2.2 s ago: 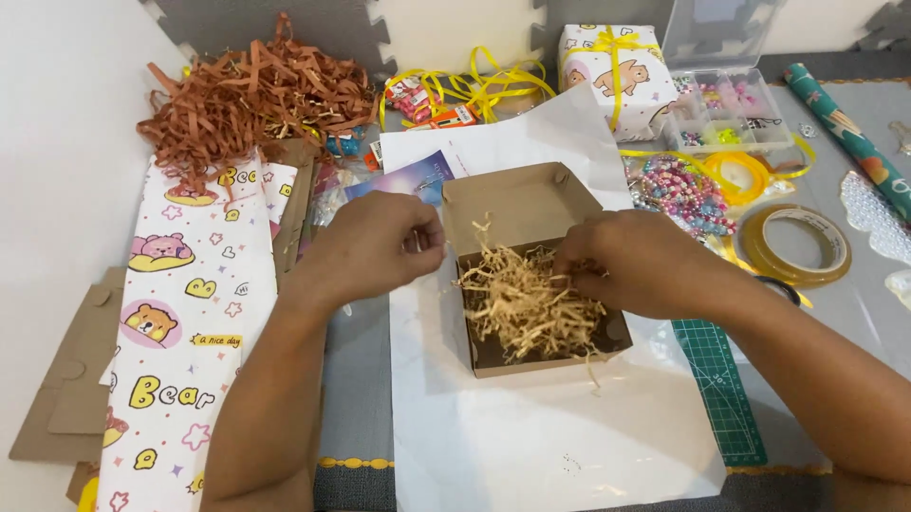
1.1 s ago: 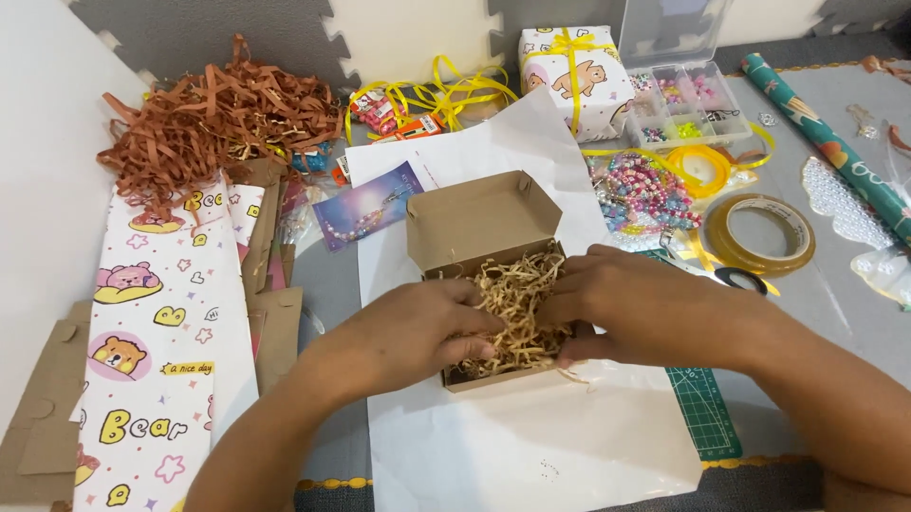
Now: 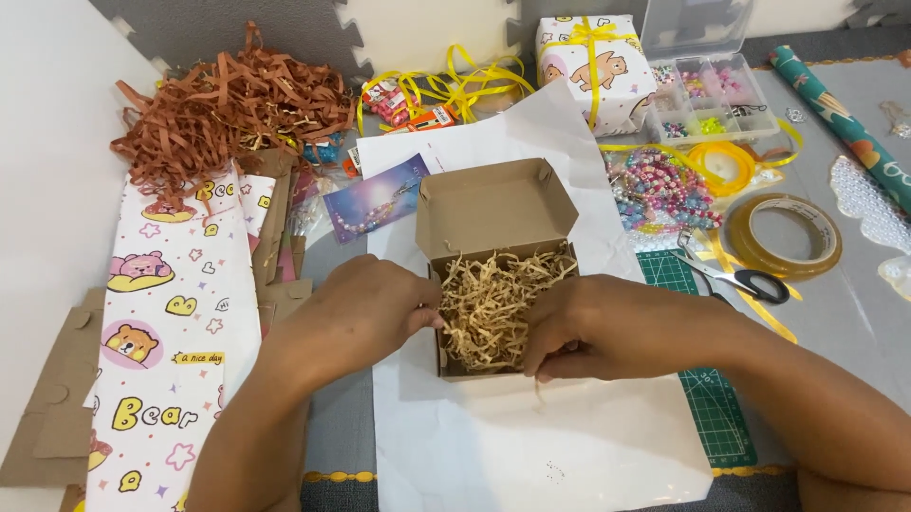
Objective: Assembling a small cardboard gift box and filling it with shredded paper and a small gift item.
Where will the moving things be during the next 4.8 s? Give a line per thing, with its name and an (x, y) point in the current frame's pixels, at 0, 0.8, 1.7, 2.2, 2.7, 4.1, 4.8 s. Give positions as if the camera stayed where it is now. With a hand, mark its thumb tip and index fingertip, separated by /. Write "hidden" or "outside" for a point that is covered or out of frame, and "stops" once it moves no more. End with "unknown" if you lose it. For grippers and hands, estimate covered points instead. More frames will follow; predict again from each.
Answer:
small brown cardboard box with hinged lid: (501, 270) (506, 274) (472, 272) (524, 237) (517, 261) (525, 281) (525, 281)
bunch of tan shredded paper: (501, 306) (519, 308) (464, 312) (499, 270) (512, 303) (533, 357) (533, 357)
beaded keychain on purple card in clear sleeve: (377, 198) (377, 198) (377, 198) (386, 196) (390, 192) (518, 246) (515, 304)
left hand: (433, 316)/(424, 321) (473, 329)/(456, 319) (390, 280)/(395, 256) (362, 197)/(342, 160) (368, 208)/(350, 180) (506, 261)/(503, 210) (492, 243)/(492, 224)
right hand: (534, 375)/(523, 380) (592, 306)/(585, 269) (497, 298)/(486, 287) (538, 298)/(537, 267) (586, 328)/(545, 312) (543, 273)/(521, 221) (561, 247)/(546, 183)

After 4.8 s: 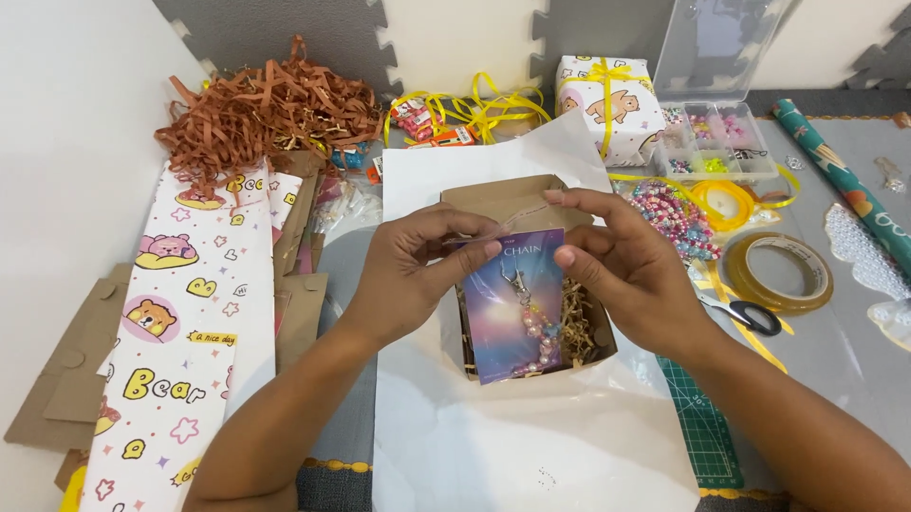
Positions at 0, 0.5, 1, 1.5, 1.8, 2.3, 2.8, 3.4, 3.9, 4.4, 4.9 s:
small brown cardboard box with hinged lid: (530, 284) (530, 284) (530, 284) (530, 284) (530, 284) (520, 280) (529, 275) (530, 276) (527, 274) (522, 271) (518, 264)
beaded keychain on purple card in clear sleeve: (517, 306) (522, 311) (512, 300) (584, 243) (550, 263) (525, 308) (524, 317) stops
left hand: (500, 248)/(502, 232) (488, 248)/(504, 239) (495, 264)/(485, 259) (477, 278)/(452, 217) (476, 387)/(470, 358) (476, 372)/(472, 350) (476, 375)/(469, 347) (453, 330)/(435, 290) (481, 290)/(455, 241) (469, 293)/(463, 246) (466, 294)/(460, 245)
right hand: (562, 258)/(554, 200) (575, 249)/(564, 250) (590, 249)/(595, 222) (636, 179)/(643, 174) (545, 192)/(539, 192) (466, 275)/(461, 270) (478, 290)/(469, 282) (554, 240)/(551, 218) (590, 272)/(583, 235) (613, 251)/(598, 233) (608, 289)/(576, 269)

